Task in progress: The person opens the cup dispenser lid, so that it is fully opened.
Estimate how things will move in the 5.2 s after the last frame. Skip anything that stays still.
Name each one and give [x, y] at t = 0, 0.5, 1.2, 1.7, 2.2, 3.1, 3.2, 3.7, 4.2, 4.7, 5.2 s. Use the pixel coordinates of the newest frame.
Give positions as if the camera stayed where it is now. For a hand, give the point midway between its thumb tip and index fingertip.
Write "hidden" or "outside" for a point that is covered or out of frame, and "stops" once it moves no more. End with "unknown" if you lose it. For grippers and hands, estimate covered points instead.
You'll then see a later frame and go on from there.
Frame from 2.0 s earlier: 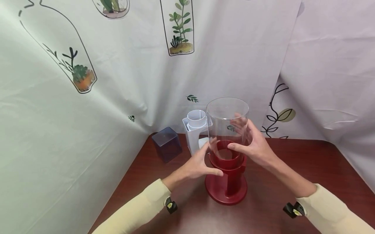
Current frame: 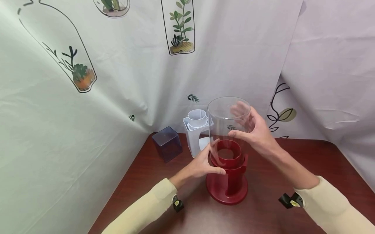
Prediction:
clear cylindrical dispenser lid: [229, 131] [229, 131] [229, 131] [227, 131] [230, 129] [231, 126] [232, 126] [240, 123] [258, 122] [272, 121] [282, 127]
right hand: [231, 117] [227, 108] [227, 106] [224, 108] [228, 102] [229, 100] [230, 100] [243, 94] [266, 92] [284, 92] [289, 102]

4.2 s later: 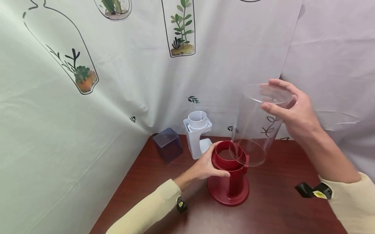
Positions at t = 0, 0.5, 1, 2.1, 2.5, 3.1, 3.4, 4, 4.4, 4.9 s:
clear cylindrical dispenser lid: [258, 123] [272, 122] [282, 128] [289, 146] [288, 149] [286, 151] stops
red cup dispenser base: [229, 175] [229, 175] [229, 175] [229, 174] [230, 168] [233, 158] [235, 153] [236, 145] [235, 142] [236, 142]
left hand: [226, 159] [226, 159] [226, 159] [227, 158] [228, 153] [231, 143] [232, 139] [234, 132] [234, 128] [233, 127]
right hand: [266, 94] [284, 94] [289, 103] [297, 126] [295, 129] [293, 133] stops

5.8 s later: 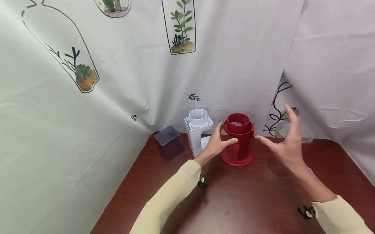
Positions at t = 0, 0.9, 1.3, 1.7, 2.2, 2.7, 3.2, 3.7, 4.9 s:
left hand: [229, 130] [221, 144] [216, 151] [213, 160] [210, 167] [205, 174] [201, 175] [198, 177] [164, 144]
right hand: [270, 121] [242, 126] [240, 125] [240, 122] [242, 119] [247, 130] [250, 153] [259, 171] [299, 140]

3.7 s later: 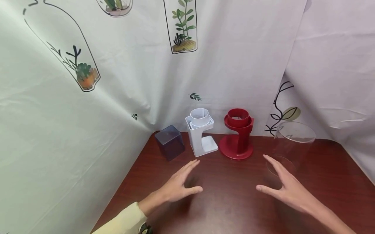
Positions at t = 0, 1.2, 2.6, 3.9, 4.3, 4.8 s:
clear cylindrical dispenser lid: [289, 148] [289, 148] [283, 147] [275, 145] stops
dark translucent square lid: [170, 142] [170, 142] [171, 143] [178, 154] stops
left hand: [199, 176] [165, 143] [159, 139] [167, 151] [168, 150] [168, 148]
right hand: [260, 171] [301, 140] [293, 138] [283, 137] stops

